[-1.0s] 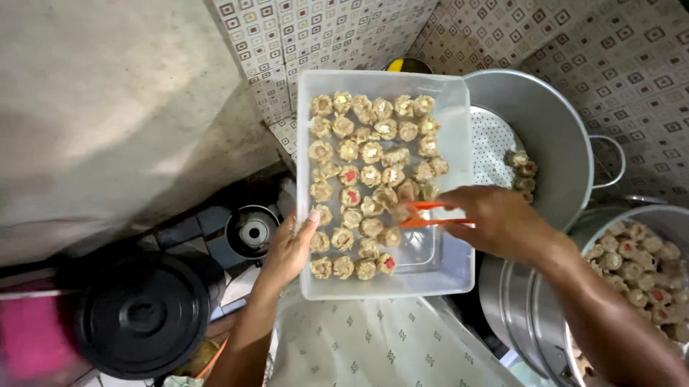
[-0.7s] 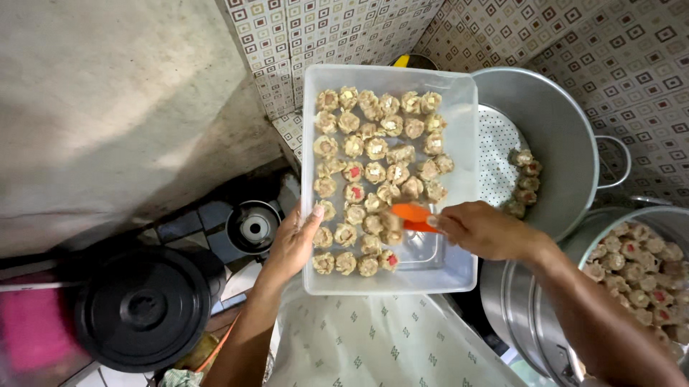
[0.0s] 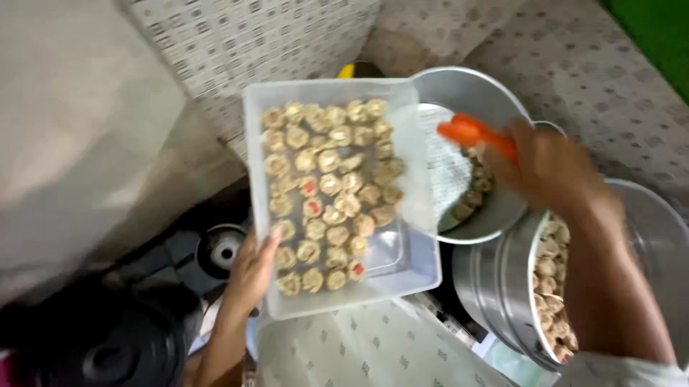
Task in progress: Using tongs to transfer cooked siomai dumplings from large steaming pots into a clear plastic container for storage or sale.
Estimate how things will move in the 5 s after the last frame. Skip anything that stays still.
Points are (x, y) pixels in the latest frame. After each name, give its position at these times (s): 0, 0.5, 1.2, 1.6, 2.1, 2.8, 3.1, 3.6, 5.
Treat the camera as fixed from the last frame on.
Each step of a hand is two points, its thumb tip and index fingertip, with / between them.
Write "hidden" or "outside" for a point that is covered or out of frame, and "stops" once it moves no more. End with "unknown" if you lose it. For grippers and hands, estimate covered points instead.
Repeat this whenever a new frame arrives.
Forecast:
clear plastic container of siomai: (341, 196) (339, 198) (343, 189) (340, 193) (341, 196) (340, 195) (338, 195) (335, 193) (319, 203)
orange plastic tongs: (477, 135) (476, 151) (435, 242) (470, 173) (476, 167) (454, 157) (422, 160) (415, 150) (455, 110)
siomai dumpling: (358, 246) (359, 244) (359, 243) (359, 243) (359, 245) (358, 243) (357, 244) (355, 242) (337, 254)
siomai dumpling: hidden hidden (404, 244) (379, 260) (380, 260) (378, 259) (378, 260) (375, 259) (358, 271)
left hand: (275, 233)/(279, 223) (273, 232)/(272, 218) (278, 225)/(280, 209) (279, 221)/(274, 206) (278, 226)/(269, 214) (274, 229)/(273, 219) (271, 229)/(268, 213) (267, 229)/(268, 218) (251, 246)/(245, 238)
right hand: (482, 155)/(498, 149) (475, 148)/(490, 148) (453, 250)/(428, 230) (476, 200)/(487, 193) (469, 156)/(494, 161) (456, 167)/(468, 159) (425, 170)/(429, 155) (419, 156)/(426, 151) (459, 123)/(456, 121)

